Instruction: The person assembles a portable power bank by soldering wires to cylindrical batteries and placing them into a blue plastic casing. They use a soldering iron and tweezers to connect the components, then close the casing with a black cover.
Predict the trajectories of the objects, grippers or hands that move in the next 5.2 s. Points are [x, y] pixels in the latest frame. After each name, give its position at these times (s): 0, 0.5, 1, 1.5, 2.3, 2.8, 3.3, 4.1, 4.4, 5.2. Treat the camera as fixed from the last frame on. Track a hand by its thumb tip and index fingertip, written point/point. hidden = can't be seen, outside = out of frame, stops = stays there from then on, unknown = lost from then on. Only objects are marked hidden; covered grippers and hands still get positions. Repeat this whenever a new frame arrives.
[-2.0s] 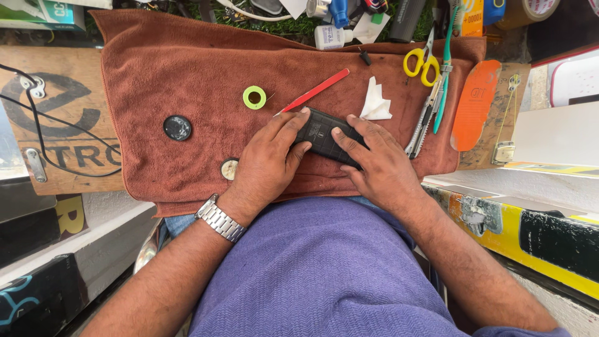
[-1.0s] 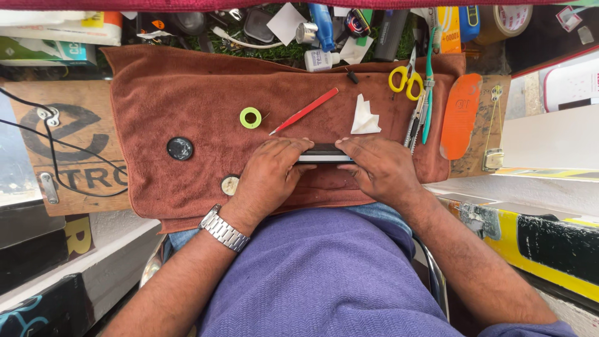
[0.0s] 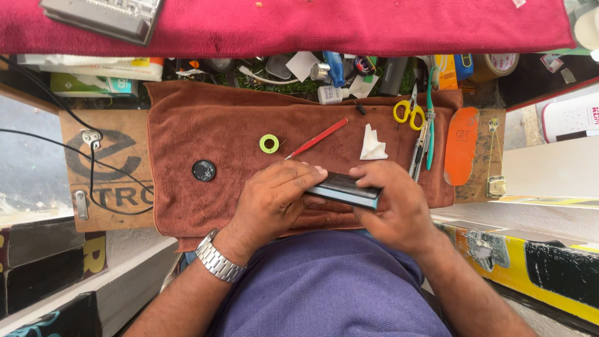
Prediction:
black and blue power bank: [339, 191] [341, 185] [331, 183] [335, 191] [335, 188] [333, 196] [380, 136] hidden hidden hidden
round black lid: [203, 170] [203, 170] [203, 170] [203, 170] [203, 170] [203, 170] [203, 170] [203, 170] [203, 170] [252, 200]
red tweezers: [317, 139] [317, 139] [317, 139] [317, 139] [317, 139] [317, 139] [317, 139] [317, 139] [317, 139] [305, 143]
left hand: [312, 193]/[323, 171] [321, 198]/[315, 173] [315, 202]/[322, 180] [334, 205]/[336, 173] [312, 190]/[322, 168] [320, 187]/[311, 187] [281, 170]/[271, 151] [256, 216]/[245, 187] [244, 190]/[225, 170] [258, 209]/[246, 202]
right hand: [353, 202]/[360, 181] [359, 201]/[368, 179] [354, 196]/[346, 170] [348, 205]/[346, 181] [345, 205]/[337, 171] [345, 196]/[343, 180] [419, 138]/[415, 128] [409, 81]/[426, 53] [335, 140]/[335, 119] [307, 146]/[310, 139]

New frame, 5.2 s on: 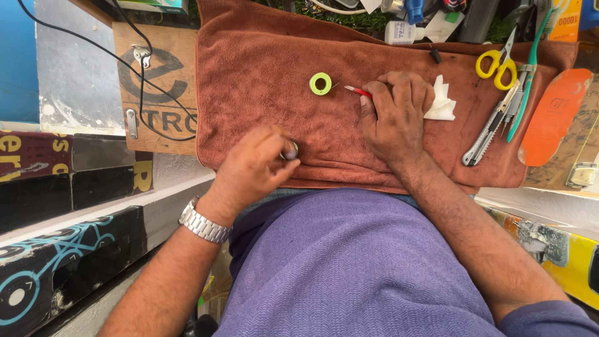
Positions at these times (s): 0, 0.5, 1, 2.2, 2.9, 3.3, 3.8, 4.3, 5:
round black lid: [289, 150] [288, 150] [288, 146] [276, 92] [260, 97] [255, 102] [261, 100] [257, 96] [258, 91]
green spool of solder wire: [320, 84] [320, 84] [320, 84] [319, 85] [399, 28] outside outside stops
red tweezers: [363, 93] [364, 92] [365, 92] [388, 103] stops
left hand: [294, 160]/[283, 150] [293, 164]/[293, 137] [295, 158]/[293, 129] [285, 104]/[277, 80] [271, 81]/[259, 93] [269, 83]/[255, 101] [274, 82]/[259, 99] [272, 81]/[256, 97] [273, 74]/[259, 91]
right hand: [361, 98]/[366, 90] [361, 98]/[367, 88] [362, 99]/[368, 88] [307, 108]/[318, 67] unknown

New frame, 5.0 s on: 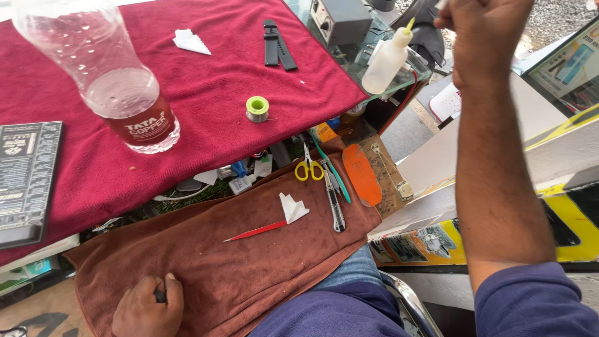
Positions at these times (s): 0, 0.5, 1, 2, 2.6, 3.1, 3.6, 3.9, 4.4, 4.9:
round black lid: [160, 295] [160, 297] [161, 294] [167, 302] [170, 305] [165, 309] [169, 308] stops
flat orange oval pad: [361, 175] [361, 175] [361, 175] [269, 176] hidden hidden hidden hidden hidden hidden
teal toothbrush: [330, 167] [330, 167] [330, 167] hidden [359, 148] hidden hidden hidden hidden hidden
small grey screwdriver: [333, 181] [333, 181] [333, 181] [333, 181] [333, 181] [333, 181] [333, 181] [347, 149] hidden hidden
left hand: [166, 274]/[162, 294] [166, 275]/[162, 294] [169, 276]/[164, 298] [173, 282]/[168, 300] [175, 284]/[171, 304] [168, 287]/[166, 309] [172, 285]/[170, 306] [169, 289]/[170, 307] [171, 287]/[170, 307] [174, 288]/[171, 307]
right hand: outside [435, 4]/[432, 11] unknown

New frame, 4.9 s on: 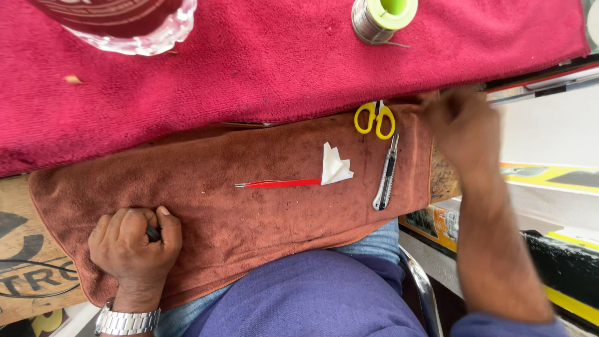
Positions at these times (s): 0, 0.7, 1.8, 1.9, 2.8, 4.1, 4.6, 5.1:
yellow-handled scissors: [375, 118] [375, 118] [381, 115] [394, 110] hidden hidden hidden hidden
left hand: [158, 207]/[152, 230] [156, 201]/[151, 224] [160, 201]/[155, 226] [158, 200]/[152, 226] [161, 204]/[156, 226] [159, 201]/[153, 221] [161, 201]/[153, 220] [152, 211]/[115, 184]
right hand: [432, 105]/[441, 109] [515, 20]/[507, 19] [376, 137]/[377, 119] [400, 132]/[394, 118] [451, 36]/[482, 6] outside [359, 151]/[369, 146] [265, 155]/[260, 108]

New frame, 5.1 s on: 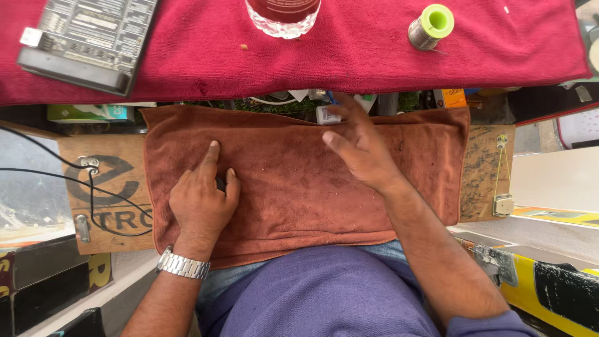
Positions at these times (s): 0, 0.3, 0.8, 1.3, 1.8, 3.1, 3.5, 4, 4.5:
round black lid: [220, 183] [217, 179] [247, 237] [233, 193] [244, 99] [233, 88] [235, 85] [232, 91] [231, 90]
brown towel: [301, 183] [304, 182] [337, 193] [364, 184] stops
translucent squeeze bottle with yellow nozzle: outside outside outside outside outside outside [573, 92] [533, 100] hidden
brown tape roll: hidden hidden [513, 92] [513, 92] [513, 92] [513, 92] [513, 92] [517, 98] [520, 103]
left hand: [230, 170]/[213, 140] [224, 162]/[222, 153] [257, 233]/[256, 227] [244, 190]/[252, 164] [252, 99]/[235, 79] [233, 90]/[229, 77] [236, 89]/[232, 75] [236, 93]/[227, 75] [236, 93]/[227, 73]
right hand: [331, 137]/[333, 102] [376, 143]/[378, 135] [353, 132]/[355, 120] [331, 124]/[342, 110] [535, 66]/[551, 63] outside [543, 94]/[581, 88] [496, 96]/[573, 97] [491, 104]/[546, 95]

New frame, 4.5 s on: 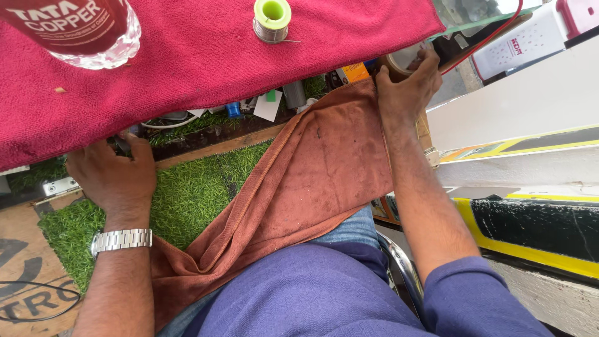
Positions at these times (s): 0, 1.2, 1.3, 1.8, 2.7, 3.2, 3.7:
right hand: [384, 69]/[423, 47] [378, 66]/[377, 71] [377, 65]/[377, 70] [380, 63]/[380, 37] [364, 68]/[369, 61] [372, 68]/[375, 60] [379, 60]/[386, 51]

